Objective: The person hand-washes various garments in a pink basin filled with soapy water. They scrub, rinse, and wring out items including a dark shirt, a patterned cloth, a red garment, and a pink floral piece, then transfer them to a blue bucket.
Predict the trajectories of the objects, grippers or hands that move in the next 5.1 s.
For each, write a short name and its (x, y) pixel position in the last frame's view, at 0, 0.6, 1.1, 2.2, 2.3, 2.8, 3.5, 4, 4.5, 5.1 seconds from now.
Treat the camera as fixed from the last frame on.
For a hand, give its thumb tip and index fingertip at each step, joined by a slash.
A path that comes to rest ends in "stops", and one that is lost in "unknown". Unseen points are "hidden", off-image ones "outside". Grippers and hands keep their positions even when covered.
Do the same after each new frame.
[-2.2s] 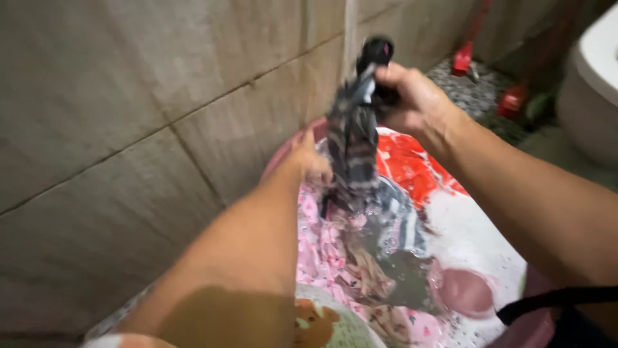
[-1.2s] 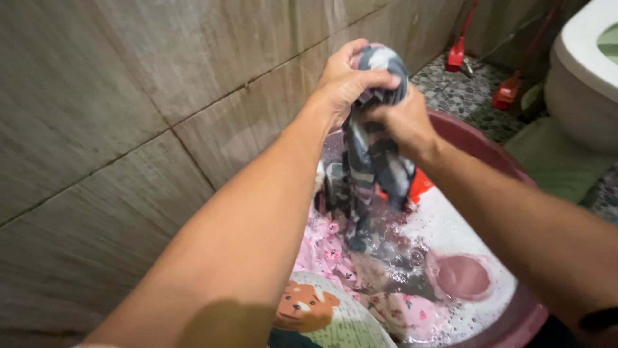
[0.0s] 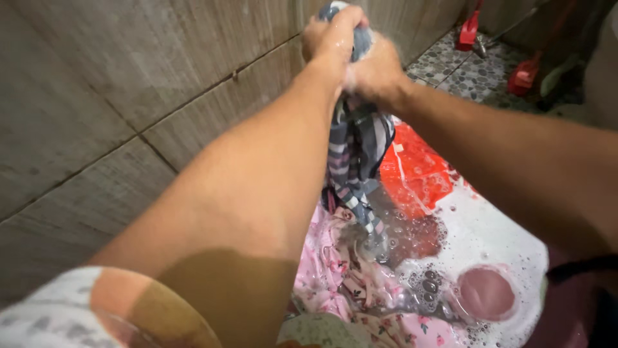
gray, white and pink patterned garment: (355, 130) (359, 115) (351, 104) (374, 88) (375, 85) (367, 104) (348, 138) (340, 86) (338, 75) (387, 128)
left hand: (360, 21)/(349, 24) (352, 0)/(333, 29) (387, 27)/(365, 47) (374, 4)/(382, 18) (361, 1)/(368, 15) (426, 47)/(366, 4) (355, 104)/(329, 67) (351, 34)/(325, 4) (354, 29)/(333, 9) (441, 49)/(409, 32)
right hand: (330, 72)/(338, 54) (339, 129)/(338, 85) (340, 78)/(347, 52) (415, 69)/(352, 93) (399, 72)/(351, 95) (352, 84)/(345, 83) (368, 83)/(355, 90) (353, 80)/(359, 45) (346, 90)/(346, 62) (369, 95)/(383, 63)

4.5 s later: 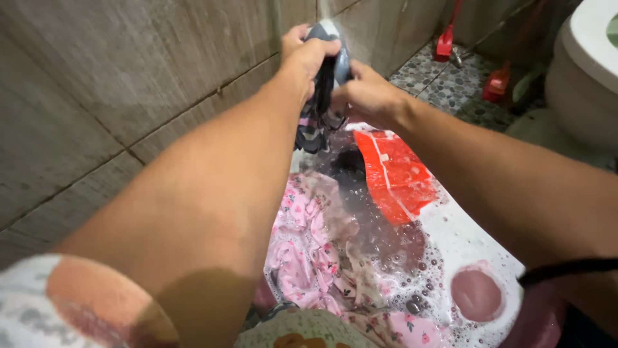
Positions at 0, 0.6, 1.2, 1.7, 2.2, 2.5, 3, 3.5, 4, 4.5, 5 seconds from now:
gray, white and pink patterned garment: (323, 87) (378, 148) (407, 170) (451, 183) (439, 163) (434, 150) (430, 174) (507, 187) outside outside outside
plain dusty pink garment: (476, 294) (476, 294) (476, 294) (476, 294) (476, 294) (476, 294) (476, 294) (476, 294) (476, 294) (476, 294) (438, 303)
left hand: (337, 42)/(316, 23) (419, 65)/(388, 47) (439, 59)/(374, 49) (433, 165)/(430, 142) (437, 148)/(425, 142) (441, 125)/(425, 120) (397, 91)/(394, 102) (471, 100)/(464, 109) outside (428, 203)/(426, 199) (390, 235)/(385, 225)
right hand: (331, 102)/(331, 74) (354, 108)/(366, 77) (389, 103)/(389, 93) (407, 97)/(406, 92) (453, 100)/(391, 138) (420, 123)/(387, 144) (437, 96)/(437, 96) (508, 129)/(503, 121) outside (484, 253)/(494, 232) (400, 310)/(397, 297)

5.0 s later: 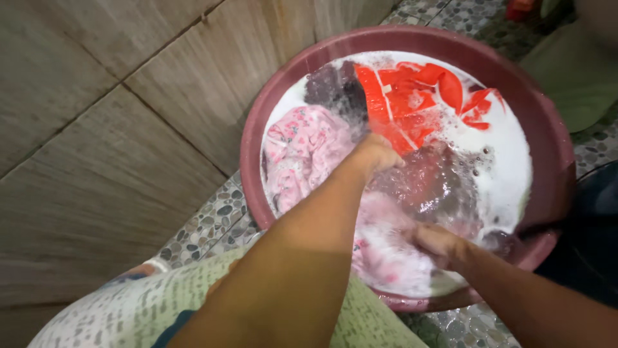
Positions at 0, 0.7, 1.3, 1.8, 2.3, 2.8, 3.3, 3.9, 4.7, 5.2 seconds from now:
plain dusty pink garment: (449, 223) (405, 236) (434, 126) (506, 101) outside outside outside stops
red garment: (415, 100) (415, 100) (415, 100) (415, 100) (415, 100) (415, 100) (415, 100) (415, 123) (476, 190) (410, 229)
left hand: (401, 163)/(396, 154) (390, 162)/(377, 162) (417, 97)/(415, 102) (436, 64)/(436, 90) (518, 76)/(521, 95) (512, 114)/(499, 126) (408, 139)/(408, 140) (394, 137)/(391, 140) (394, 123)/(398, 129) (461, 133)/(443, 142)
right hand: (409, 234)/(405, 226) (414, 232)/(416, 228) (450, 99)/(415, 111) (522, 57)/(484, 75) outside outside (444, 182)/(429, 160) (411, 213)/(415, 216) (524, 153)/(507, 145) (428, 197)/(424, 187)

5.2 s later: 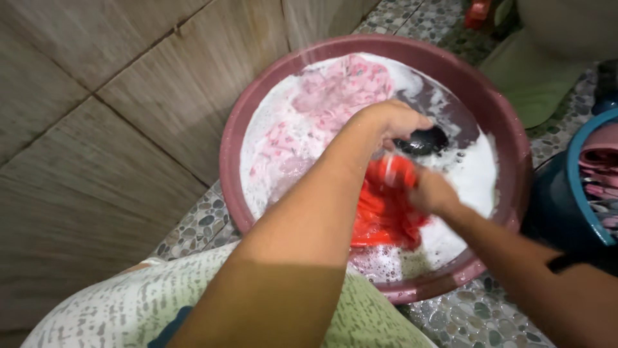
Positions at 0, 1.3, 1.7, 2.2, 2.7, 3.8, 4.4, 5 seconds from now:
red garment: (388, 203) (387, 154) (411, 136) (409, 144) (426, 80) (468, 49) outside hidden
pink floral garment: (323, 106) (323, 106) (323, 106) (323, 106) (323, 106) (323, 106) (323, 106) (399, 124)
left hand: (433, 124)/(418, 135) (394, 138)/(391, 80) (448, 98)/(387, 45) (444, 64)/(408, 54) (428, 85)/(421, 66) (481, 58)/(461, 66) (523, 148)/(525, 109) (383, 153)/(381, 134)
right hand: (408, 191)/(404, 181) (438, 162)/(476, 128) (385, 119)/(405, 77) (396, 92)/(403, 87) outside (505, 85)/(486, 79) outside (431, 203)/(439, 193)

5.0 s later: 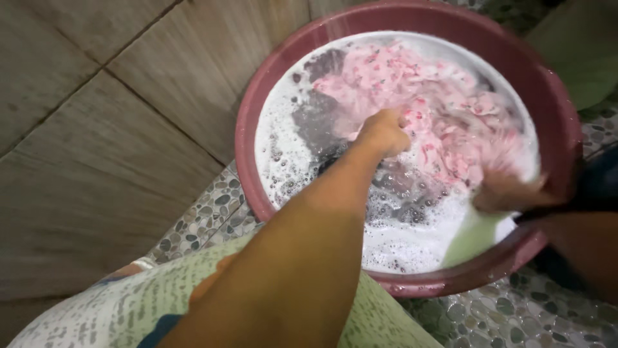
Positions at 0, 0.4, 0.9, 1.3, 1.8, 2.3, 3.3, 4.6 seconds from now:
pink floral garment: (425, 116) (410, 146) (454, 158) (390, 157) (394, 163) (373, 176) (425, 146) (399, 128)
left hand: (403, 145)/(402, 124) (390, 155)/(387, 146) (420, 136)/(426, 105) (400, 71)/(400, 44) (305, 57)/(292, 44) (292, 107)/(271, 101) (377, 154)/(376, 125) (409, 118)/(400, 73)
right hand: (451, 198)/(461, 188) (410, 164)/(398, 180) (512, 111)/(503, 112) (427, 189)/(432, 153) (476, 135)/(472, 138) (444, 156)/(439, 144) (513, 124)/(483, 97) (485, 62)/(495, 51)

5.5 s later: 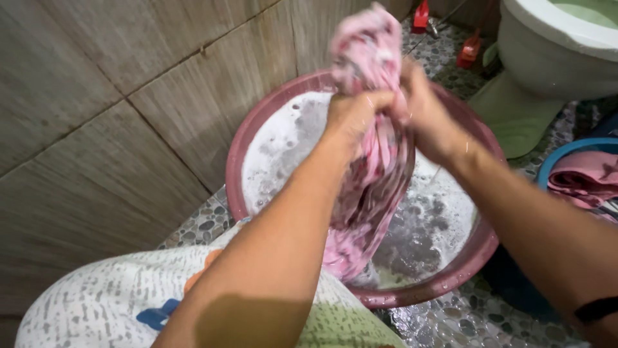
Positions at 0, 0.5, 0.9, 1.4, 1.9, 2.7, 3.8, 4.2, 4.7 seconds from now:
pink floral garment: (372, 145) (381, 122) (381, 118) (378, 108) (374, 118) (377, 112) (487, 77) outside (583, 176)
left hand: (393, 104)/(393, 100) (391, 62)/(388, 66) (408, 137)/(401, 118) (394, 73)/(393, 74) (374, 70)/(377, 78) (361, 67)/(381, 70) (539, 95)/(496, 112) (612, 216)/(589, 194) (454, 98)/(443, 85)
right hand: (375, 121)/(373, 74) (373, 133)/(377, 117) (391, 69)/(368, 61) (372, 155)/(380, 130) (382, 173)/(382, 135) (430, 160)/(407, 119) (466, 160)/(528, 128) outside (454, 107)/(472, 85)

